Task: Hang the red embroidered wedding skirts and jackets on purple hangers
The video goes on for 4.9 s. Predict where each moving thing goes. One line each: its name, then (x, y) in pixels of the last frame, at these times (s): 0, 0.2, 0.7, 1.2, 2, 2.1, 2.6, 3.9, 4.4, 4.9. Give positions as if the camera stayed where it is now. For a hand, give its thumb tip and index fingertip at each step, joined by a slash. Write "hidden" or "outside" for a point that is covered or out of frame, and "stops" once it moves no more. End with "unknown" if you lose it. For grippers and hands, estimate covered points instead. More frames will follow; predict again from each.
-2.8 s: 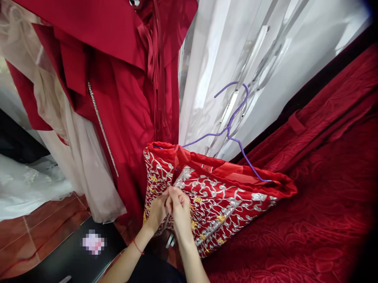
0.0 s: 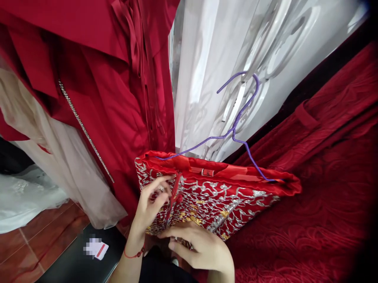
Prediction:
red embroidered skirt: (201, 204) (208, 203) (204, 203) (220, 206) (207, 213) (207, 214) (202, 212) (194, 198) (195, 194) (197, 201)
left hand: (169, 188)/(174, 179) (180, 190)/(178, 190) (179, 183)/(175, 184) (172, 195)/(169, 195) (173, 205)/(169, 209) (172, 204)/(169, 209) (168, 204)/(168, 203) (170, 194)/(172, 194) (155, 167)/(156, 168) (158, 194)/(163, 200)
right hand: (171, 244)/(157, 241) (179, 212)/(177, 218) (184, 215)/(183, 223) (175, 225)/(162, 225) (162, 204)/(175, 207) (170, 193)/(177, 202) (174, 194)/(173, 201) (185, 194)/(182, 191) (221, 174)/(222, 172) (209, 186)/(210, 195)

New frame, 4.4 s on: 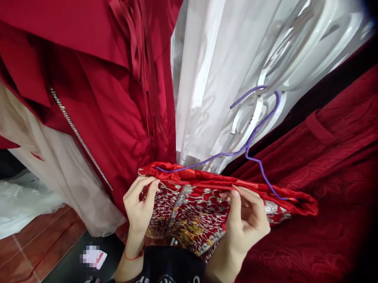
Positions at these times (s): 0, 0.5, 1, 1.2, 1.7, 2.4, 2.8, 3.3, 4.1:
red embroidered skirt: (201, 212) (203, 217) (193, 220) (197, 222) (227, 213) (227, 216) (197, 220) (201, 223) (211, 225)
left hand: (157, 182)/(159, 183) (161, 212)/(167, 219) (158, 210)/(159, 202) (188, 236)/(187, 229) (193, 229)/(177, 226) (176, 204)/(177, 208) (161, 193)/(159, 194) (152, 193)/(148, 192) (141, 179)/(136, 173)
right hand: (230, 192)/(231, 189) (217, 204)/(218, 214) (193, 250)/(185, 229) (201, 233)/(196, 218) (190, 221)/(178, 215) (190, 206)/(187, 203) (209, 202)/(207, 201) (220, 208)/(219, 205) (309, 230)/(336, 223)

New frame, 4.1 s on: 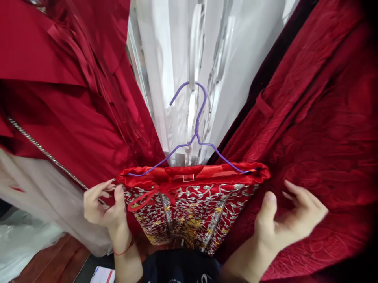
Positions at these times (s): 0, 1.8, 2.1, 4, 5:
red embroidered skirt: (189, 211) (194, 202) (193, 204) hidden (185, 213)
left hand: (119, 185)/(113, 180) (130, 177)/(128, 178) (130, 177)/(135, 181) unknown
right hand: (262, 192)/(278, 181) (269, 179)/(262, 178) (279, 186)/(275, 182) unknown

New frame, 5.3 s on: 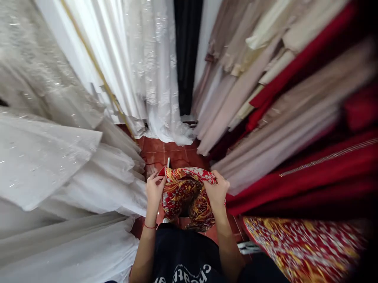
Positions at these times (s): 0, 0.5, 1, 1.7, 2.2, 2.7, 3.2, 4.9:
red embroidered skirt: (304, 248) (304, 248) (304, 248) (304, 248) (304, 248) outside outside hidden
red and gold embroidered jacket: (186, 193) (267, 265) outside (302, 263) (316, 193) (350, 209) outside hidden
left hand: (163, 177)/(164, 178) (209, 216)/(206, 202) outside (307, 249)/(291, 244) (331, 180)/(310, 181) outside/(358, 188) outside unknown
right hand: (205, 178)/(210, 183) (315, 272)/(317, 282) outside (340, 281)/outside outside outside outside unknown

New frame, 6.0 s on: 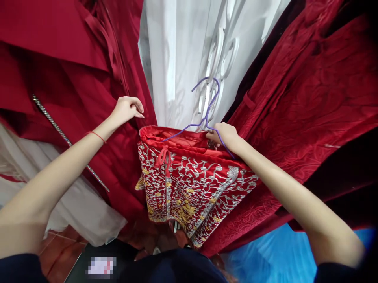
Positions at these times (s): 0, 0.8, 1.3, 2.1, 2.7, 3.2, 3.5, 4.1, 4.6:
red and gold embroidered jacket: (177, 135) (196, 139) (182, 134) (177, 132) (143, 135) (155, 161) (161, 179) (159, 167) (147, 163)
left hand: (141, 110)/(146, 112) (169, 152)/(169, 153) (161, 122)/(166, 119) (147, 124)/(147, 125) (127, 113)/(123, 112) (163, 142)/(159, 151) (174, 148)/(177, 153) (145, 196)/(145, 192) (94, 194)/(96, 189)
right hand: (203, 136)/(210, 134) (206, 123)/(212, 132) (209, 132)/(213, 136) (206, 131)/(211, 135) (217, 129)/(221, 132) (227, 127)/(230, 128) (226, 129)/(230, 130) (228, 132)/(234, 135) (224, 132)/(229, 135)

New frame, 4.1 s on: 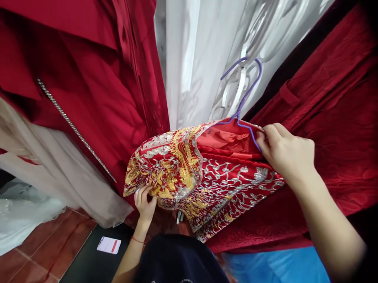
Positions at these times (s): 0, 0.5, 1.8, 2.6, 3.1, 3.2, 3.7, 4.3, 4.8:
red and gold embroidered jacket: (168, 165) (156, 160) (167, 158) (169, 165) (161, 151) (166, 164) (174, 165) (180, 171) (171, 170)
left hand: (152, 192)/(152, 188) (102, 186)/(103, 181) (157, 184)/(138, 182) (138, 162)/(129, 148) (142, 118)/(137, 128) (152, 127)/(146, 137) (181, 142)/(168, 140) (188, 145)/(169, 143) (187, 149)/(161, 141)
right hand: (258, 132)/(262, 136) (250, 132)/(256, 135) (253, 134)/(261, 139) (252, 134)/(257, 136) (261, 132)/(266, 134) (263, 132)/(269, 135) (267, 137)/(275, 142) (265, 136)/(276, 144) (248, 148)/(251, 153)

